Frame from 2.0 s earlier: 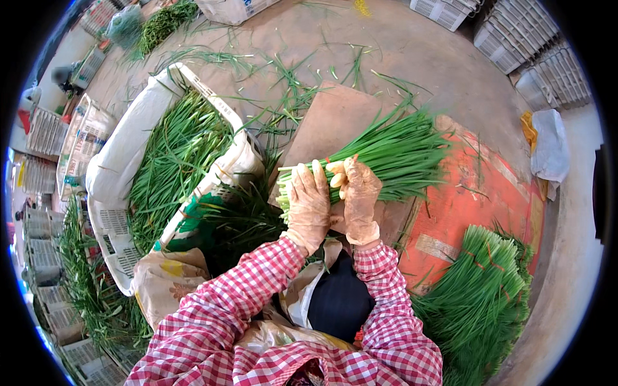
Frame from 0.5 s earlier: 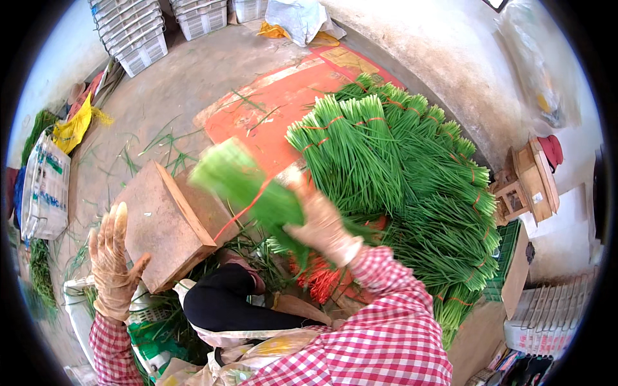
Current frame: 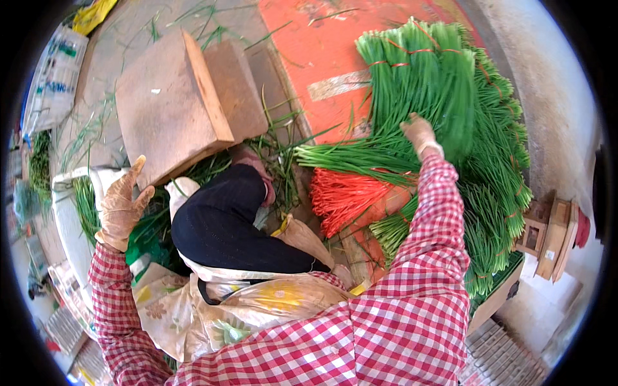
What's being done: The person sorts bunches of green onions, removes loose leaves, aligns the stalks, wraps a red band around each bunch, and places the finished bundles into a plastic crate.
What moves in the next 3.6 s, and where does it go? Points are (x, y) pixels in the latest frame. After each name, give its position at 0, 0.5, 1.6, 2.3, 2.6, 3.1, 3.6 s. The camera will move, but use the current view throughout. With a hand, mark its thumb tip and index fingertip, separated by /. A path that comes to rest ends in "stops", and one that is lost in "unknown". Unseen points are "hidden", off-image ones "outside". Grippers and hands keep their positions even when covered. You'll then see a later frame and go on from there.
slim bunch of trimmed green onions: (359, 156) (361, 155) (434, 193) (248, 232) (265, 231) (282, 233) (229, 245)
red plastic band: hidden hidden hidden hidden hidden (287, 175) (198, 180)
left hand: (151, 195)/(142, 160) (194, 260)/(194, 248) (124, 292)/(120, 189) (201, 208)/(218, 224) (234, 203)/(238, 219) (287, 196)/(291, 178) (221, 196)/(231, 195)
right hand: (401, 124)/(411, 115) (306, 163)/(311, 139) (334, 193)/(325, 165) (396, 123)/(402, 119) (346, 152)/(357, 135) (309, 193)/(313, 193) (349, 157)/(350, 150)

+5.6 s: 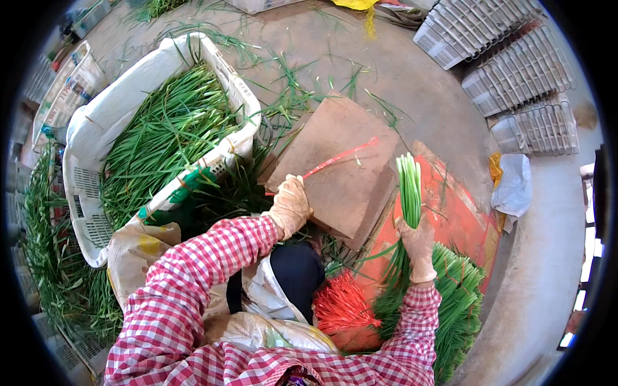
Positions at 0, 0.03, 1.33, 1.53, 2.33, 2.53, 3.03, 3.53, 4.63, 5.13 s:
slim bunch of trimmed green onions: (409, 217) (409, 213) (362, 163) stops
red plastic band: (330, 161) (330, 161) hidden hidden (306, 173) stops
large bunch of untrimmed green onions: hidden hidden hidden hidden hidden hidden (174, 186) (185, 176) (106, 173) (89, 160)
left hand: (311, 210)/(296, 178) (309, 210)/(295, 178) (196, 200)/(182, 160) (197, 201)/(182, 166) (177, 162)/(173, 134) (180, 163)/(172, 121) (195, 194)/(183, 154) (198, 165)/(194, 143) (106, 187)/(108, 167) (100, 179)/(89, 153)
right hand: (397, 216)/(405, 214) (395, 211)/(406, 208) (230, 127)/(236, 103) (227, 128)/(236, 104) (230, 131)/(238, 113) (229, 132)/(236, 113) (234, 133)/(236, 120) (242, 129)/(245, 121) (144, 105)/(160, 89) (82, 184)/(84, 155)

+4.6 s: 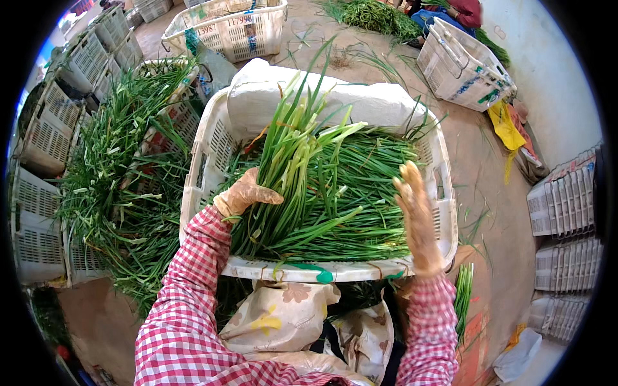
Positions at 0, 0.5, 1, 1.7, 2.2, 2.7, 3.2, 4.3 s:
large bunch of untrimmed green onions: (282, 179) (285, 157) (325, 35) (359, 309) (251, 288) (206, 331) hidden hidden
left hand: (281, 202)/(286, 172) (290, 196)/(289, 148) unknown
right hand: (409, 186)/(410, 166) (271, 189)/(277, 141) (315, 35)/outside (355, 327)/(400, 288) (294, 381)/(300, 355) (419, 337)/(413, 326) (382, 378)/(391, 354) (314, 334)/(302, 313)

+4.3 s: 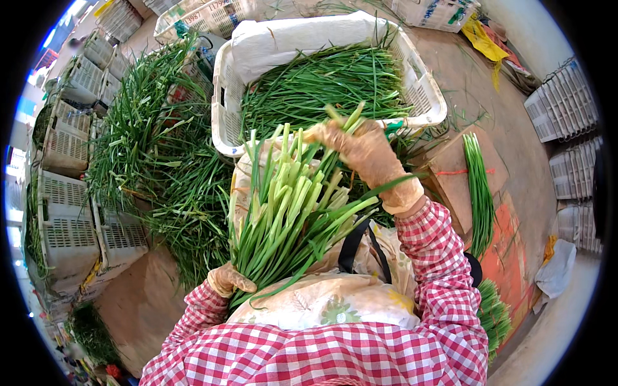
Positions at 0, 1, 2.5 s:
right hand: (325, 122)/(313, 119) (302, 203)/(303, 194) (316, 178)/(320, 165)

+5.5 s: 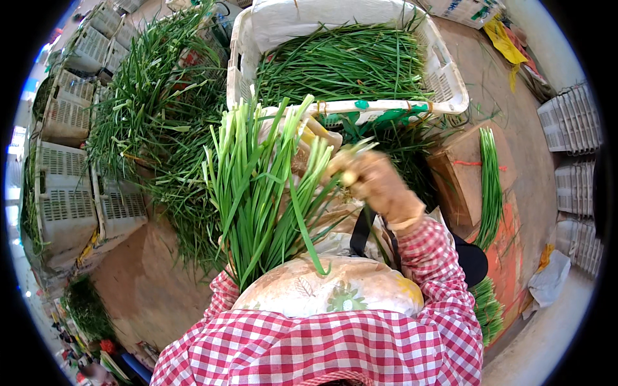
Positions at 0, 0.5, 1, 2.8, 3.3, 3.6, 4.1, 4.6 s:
large bunch of untrimmed green onions: hidden hidden (275, 191) (301, 192) (306, 201) (315, 203) (307, 201) (301, 198)
right hand: (340, 163)/(333, 171) (343, 149)/(332, 137) (483, 95)/(496, 84) (415, 136)/(425, 129) (443, 114)/(421, 120) (353, 145)/(351, 125) (370, 164)/(365, 132) (421, 134)/(423, 131)

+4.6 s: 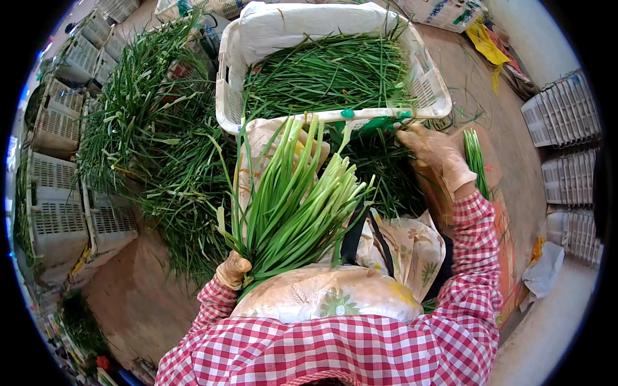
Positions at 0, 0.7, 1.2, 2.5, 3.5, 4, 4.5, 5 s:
large bunch of untrimmed green onions: (290, 207) (265, 211) (262, 211) (264, 214) (268, 211) (253, 214) (244, 208) (238, 209)
left hand: (238, 261)/(255, 235) (210, 244)/(245, 210) (209, 246)/(244, 207) (210, 253)/(245, 223) (209, 250)/(249, 223) (194, 249)/(235, 202) (196, 235)/(239, 196) (186, 238)/(225, 191)
right hand: (404, 140)/(405, 137) (442, 141)/(441, 144) (360, 148)/(350, 152) (437, 99)/(425, 92) (326, 159)/(314, 137) (435, 117)/(440, 113) (452, 77)/(439, 70) (362, 102)/(349, 97)

